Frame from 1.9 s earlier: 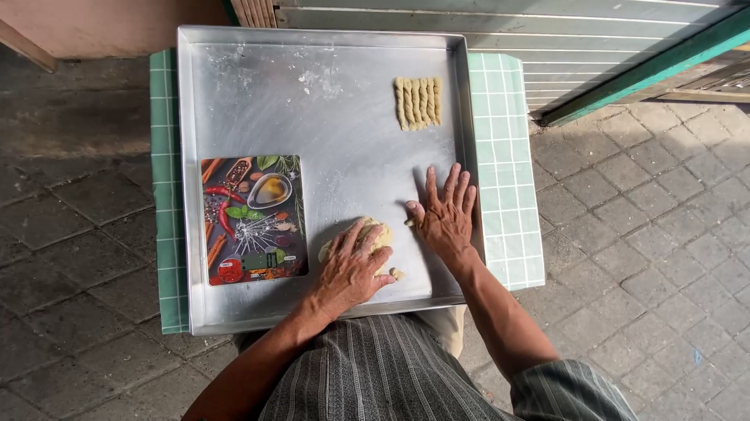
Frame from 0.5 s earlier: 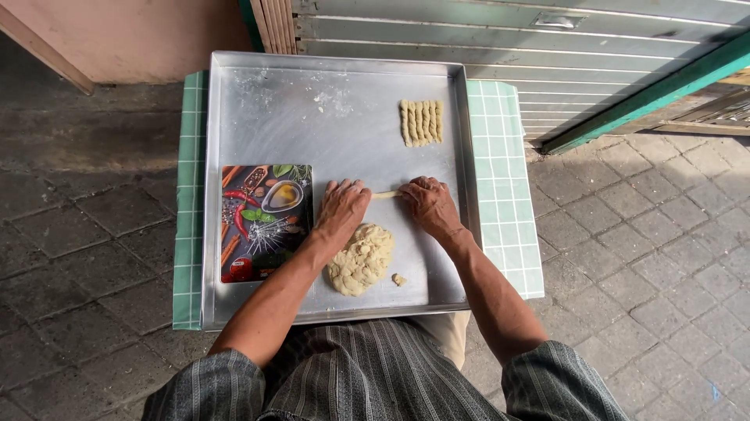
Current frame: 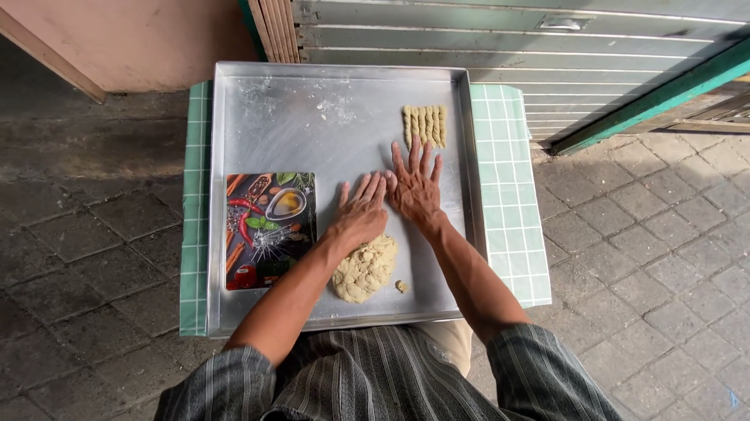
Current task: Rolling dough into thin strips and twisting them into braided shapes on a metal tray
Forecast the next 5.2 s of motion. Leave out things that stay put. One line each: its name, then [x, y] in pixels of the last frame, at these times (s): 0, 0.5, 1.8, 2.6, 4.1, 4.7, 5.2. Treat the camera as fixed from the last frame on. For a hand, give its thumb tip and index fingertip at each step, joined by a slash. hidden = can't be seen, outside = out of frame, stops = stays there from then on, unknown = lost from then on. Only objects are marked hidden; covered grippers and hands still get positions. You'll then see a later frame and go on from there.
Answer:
thin dough strip: [385, 200] [382, 200] [369, 180] [374, 176] [365, 176] [364, 179] [369, 187]
left hand: [381, 209]/[383, 180] [364, 213]/[374, 192] [357, 213]/[360, 179] [359, 209]/[368, 180] [352, 210]/[361, 177] [346, 205]/[358, 176] [348, 217]/[360, 187]
right hand: [388, 171]/[396, 145] [392, 200]/[396, 169] [366, 209]/[376, 177] [376, 202]/[386, 173] [363, 203]/[369, 172] [360, 208]/[370, 175] [367, 219]/[380, 188]

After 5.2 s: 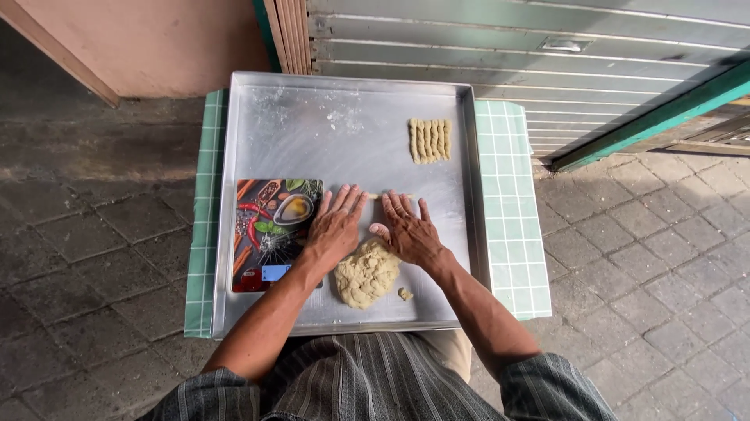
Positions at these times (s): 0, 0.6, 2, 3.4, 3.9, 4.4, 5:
thin dough strip: [374, 195] [380, 189] [375, 192] [391, 185] [390, 191] hidden hidden
left hand: [352, 225]/[365, 195] [358, 219]/[367, 188] [374, 226]/[369, 196] [373, 213]/[382, 182] [364, 219]/[375, 190] [365, 209]/[371, 178] [372, 210]/[370, 175]
right hand: [371, 227]/[384, 197] [379, 216]/[396, 187] [369, 226]/[379, 195] [391, 208]/[406, 178] [395, 225]/[411, 191] [366, 209]/[377, 179] [367, 212]/[378, 180]

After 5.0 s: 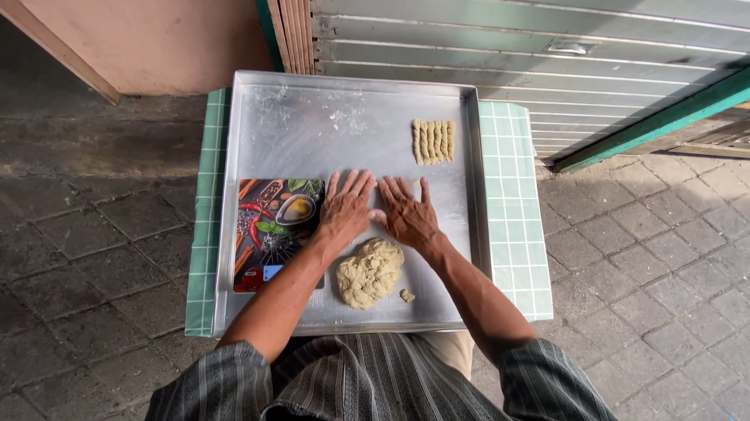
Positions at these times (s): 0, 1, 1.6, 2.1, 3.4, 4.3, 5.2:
thin dough strip: hidden [391, 188] [392, 190] [374, 185] [381, 191] [391, 202] [389, 199]
left hand: [374, 213]/[372, 178] [372, 209]/[382, 181] [362, 214]/[377, 188] [354, 205]/[360, 177] [362, 221]/[373, 191] [375, 220]/[381, 203] [362, 215]/[368, 198]
right hand: [369, 214]/[381, 183] [389, 211]/[404, 182] [395, 217]/[412, 183] [370, 206]/[381, 175] [377, 208]/[388, 172] [405, 220]/[399, 203] [412, 211]/[410, 187]

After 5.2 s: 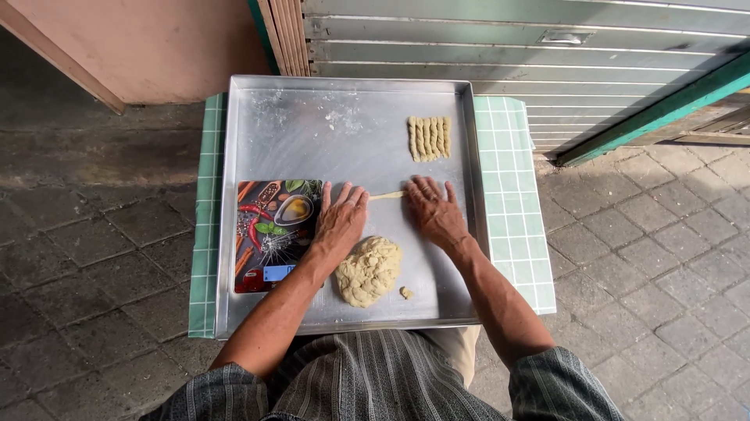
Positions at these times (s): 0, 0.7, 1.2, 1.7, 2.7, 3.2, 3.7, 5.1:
thin dough strip: [386, 195] [373, 191] [371, 193] [377, 191] [379, 193] [382, 188] hidden [396, 179]
left hand: [359, 212]/[365, 195] [362, 207]/[362, 181] [360, 213]/[356, 184] [364, 216]/[367, 186] [355, 216]/[355, 188] [353, 210]/[351, 183] [390, 216]/[393, 185] [362, 203]/[371, 175]
right hand: [410, 207]/[407, 183] [373, 207]/[379, 175] [375, 226]/[384, 190] [376, 221]/[386, 186] [389, 230]/[399, 194] [395, 221]/[411, 185] [384, 217]/[394, 186] [409, 197]/[426, 167]

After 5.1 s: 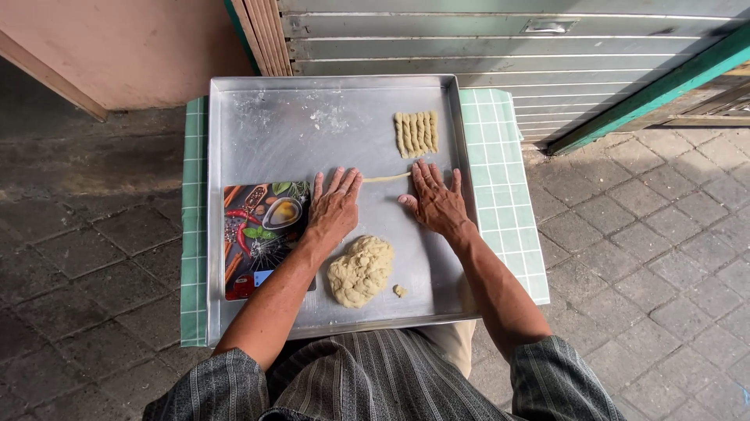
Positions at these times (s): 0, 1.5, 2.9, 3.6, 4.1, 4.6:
thin dough strip: [384, 179] [389, 184] [361, 186] [360, 186] [371, 180] [373, 186]
left hand: [351, 205]/[359, 176] [367, 214]/[380, 186] [345, 216]/[351, 187] [337, 208]/[340, 178] [336, 198]/[342, 171] [334, 211]/[345, 182]
right hand: [397, 197]/[414, 166] [392, 219]/[405, 184] [361, 215]/[370, 179] [364, 216]/[374, 181] [387, 198]/[400, 168] [388, 223]/[403, 186]

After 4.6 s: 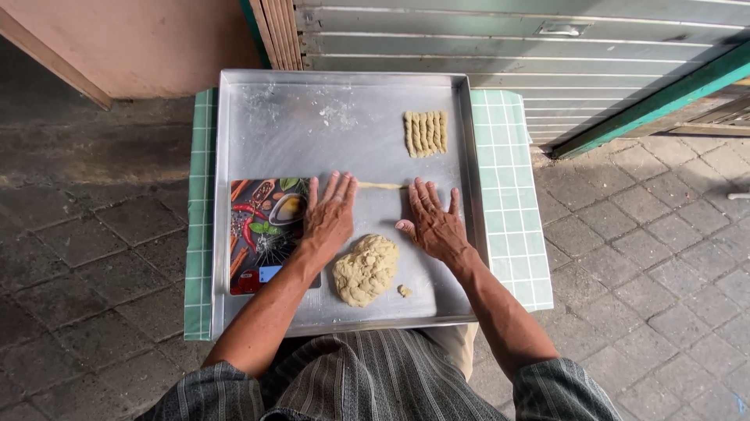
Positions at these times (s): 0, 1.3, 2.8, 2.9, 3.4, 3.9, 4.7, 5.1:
thin dough strip: [381, 186] [382, 196] [385, 193] [385, 190] [388, 185] [396, 193] [394, 185] hidden
left hand: [341, 210]/[353, 180] [363, 229]/[372, 200] [353, 211]/[368, 182] [345, 219]/[358, 190] [350, 204]/[362, 174] [358, 224]/[374, 194] [371, 211]/[382, 190] [372, 199]/[381, 176]
right hand: [395, 223]/[411, 187] [382, 236]/[390, 199] [398, 211]/[412, 179] [401, 220]/[415, 186] [402, 204]/[417, 173] [408, 228]/[423, 195] [398, 213]/[410, 180] [377, 206]/[386, 175]

